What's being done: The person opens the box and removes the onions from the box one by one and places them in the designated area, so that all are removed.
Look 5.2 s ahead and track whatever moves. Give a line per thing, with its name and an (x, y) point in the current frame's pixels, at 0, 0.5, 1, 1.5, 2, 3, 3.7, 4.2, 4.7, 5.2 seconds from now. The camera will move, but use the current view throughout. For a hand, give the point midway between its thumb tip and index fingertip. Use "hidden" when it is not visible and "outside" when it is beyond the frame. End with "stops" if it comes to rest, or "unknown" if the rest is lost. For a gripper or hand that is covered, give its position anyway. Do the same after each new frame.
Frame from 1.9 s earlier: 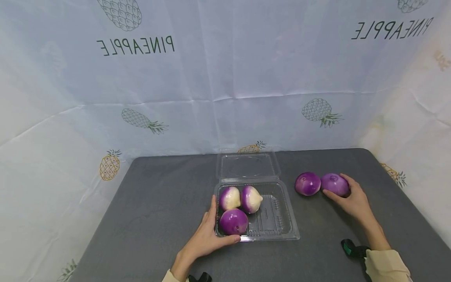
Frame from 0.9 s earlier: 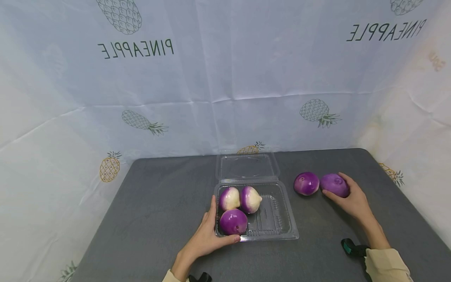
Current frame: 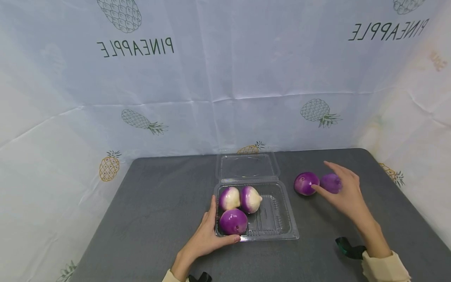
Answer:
right hand: (321, 178) (296, 183) (274, 190) (259, 199) (249, 205) (257, 205) stops

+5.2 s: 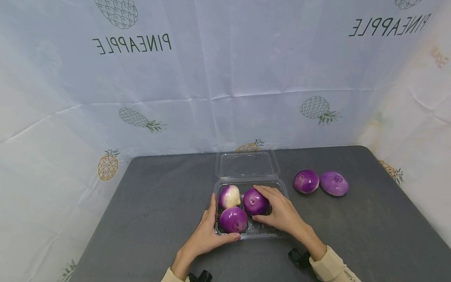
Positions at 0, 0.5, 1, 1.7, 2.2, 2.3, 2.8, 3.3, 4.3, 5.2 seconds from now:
large dark purple and white onion: (256, 201) (258, 200) (264, 196) (281, 190) (303, 182) (309, 181) (334, 177) (351, 175) (365, 179) (362, 180)
right hand: (254, 204) (256, 202) (263, 199) (280, 193) (303, 185) (309, 184) (335, 179) (353, 176) (369, 179) (367, 180)

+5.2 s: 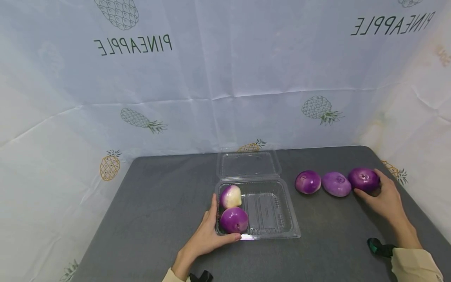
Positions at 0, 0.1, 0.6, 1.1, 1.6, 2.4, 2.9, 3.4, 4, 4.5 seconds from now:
right hand: (370, 180) (370, 180) (372, 181) (372, 178) (347, 177) (304, 190) (283, 196) (260, 208) (246, 220) (240, 223)

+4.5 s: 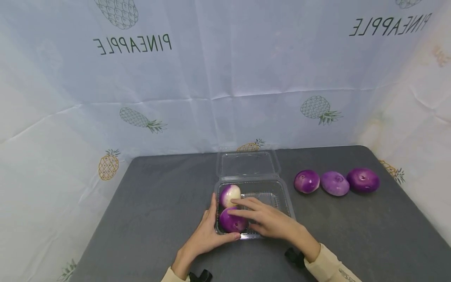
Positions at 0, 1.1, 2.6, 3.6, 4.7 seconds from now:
large purple onion: (233, 220) (234, 220) (247, 208) (266, 197) (290, 192)
right hand: (239, 222) (233, 226) (247, 213) (265, 202) (292, 197)

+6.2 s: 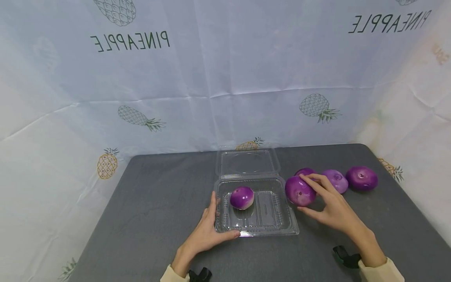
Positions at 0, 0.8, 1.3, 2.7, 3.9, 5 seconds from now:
large purple onion: (301, 190) (308, 193) (318, 196) (329, 201) (327, 202) (326, 198)
right hand: (304, 195) (310, 197) (320, 201) (331, 204) (329, 204) (325, 198)

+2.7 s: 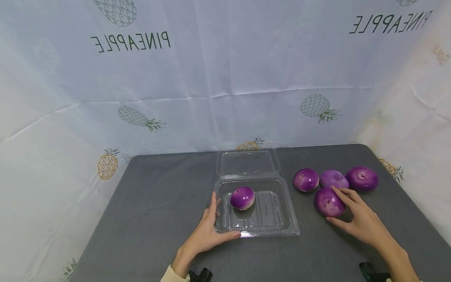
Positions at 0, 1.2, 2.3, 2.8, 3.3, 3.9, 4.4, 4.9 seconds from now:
right hand: (331, 205) (330, 205) (326, 198) (320, 195) (302, 191) (273, 190) (253, 194) (242, 197)

